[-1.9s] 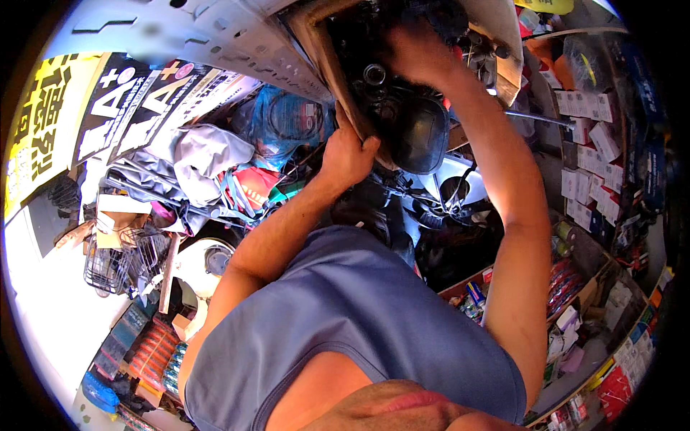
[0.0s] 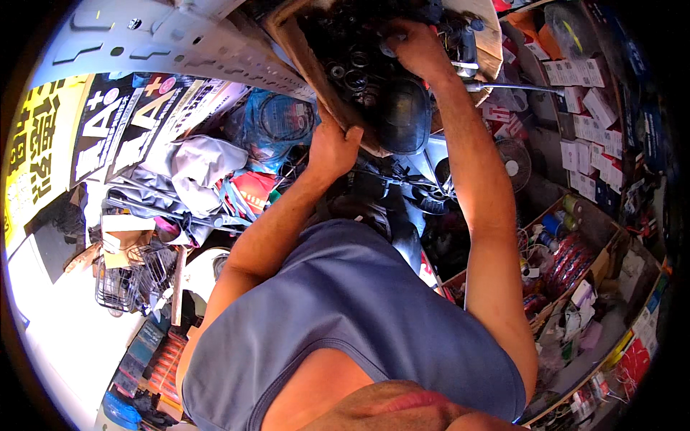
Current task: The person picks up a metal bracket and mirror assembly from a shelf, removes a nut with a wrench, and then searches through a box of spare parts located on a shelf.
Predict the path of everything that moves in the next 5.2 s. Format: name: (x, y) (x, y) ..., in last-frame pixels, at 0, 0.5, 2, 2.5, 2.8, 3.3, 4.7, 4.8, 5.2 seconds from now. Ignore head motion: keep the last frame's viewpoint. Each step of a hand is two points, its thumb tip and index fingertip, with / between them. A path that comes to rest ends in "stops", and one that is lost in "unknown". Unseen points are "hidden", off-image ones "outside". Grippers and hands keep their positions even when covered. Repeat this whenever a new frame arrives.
left hand: (352, 128)/(344, 109) (350, 128)/(338, 106) (352, 129)/(331, 103) (353, 129)/(323, 100) (355, 128)/(339, 108) (353, 130)/(343, 111) (349, 129)/(345, 116) (348, 130)/(344, 118) (349, 132)/(348, 123)
right hand: (385, 41)/(381, 26) (324, 37)/(318, 20) (330, 14)/(331, 5) (343, 72)/(343, 68) outside (349, 4)/outside (315, 61)/(309, 50) (315, 51)/(307, 40) outside

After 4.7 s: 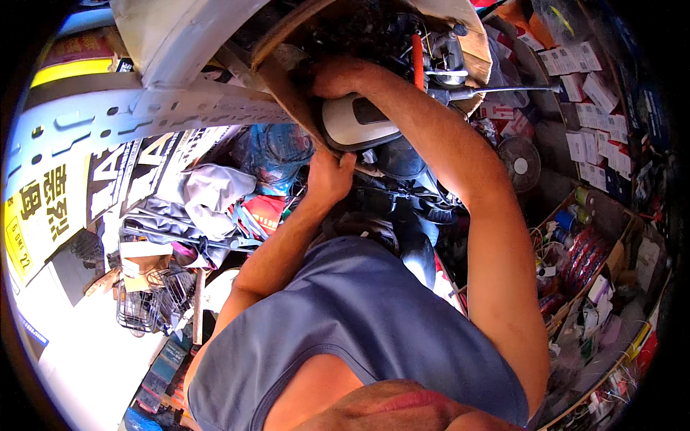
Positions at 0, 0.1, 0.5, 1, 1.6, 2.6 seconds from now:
left hand: (346, 151)/(342, 137) (346, 152)/(342, 140) (347, 154)/(345, 144) (351, 151)/(345, 141) (348, 153)/(346, 148) (348, 157)/(345, 151)
right hand: (307, 86)/(301, 74) (306, 76)/(298, 65) (359, 6)/outside (337, 41)/(337, 23) (350, 32)/(351, 14) (370, 15)/(382, 9)

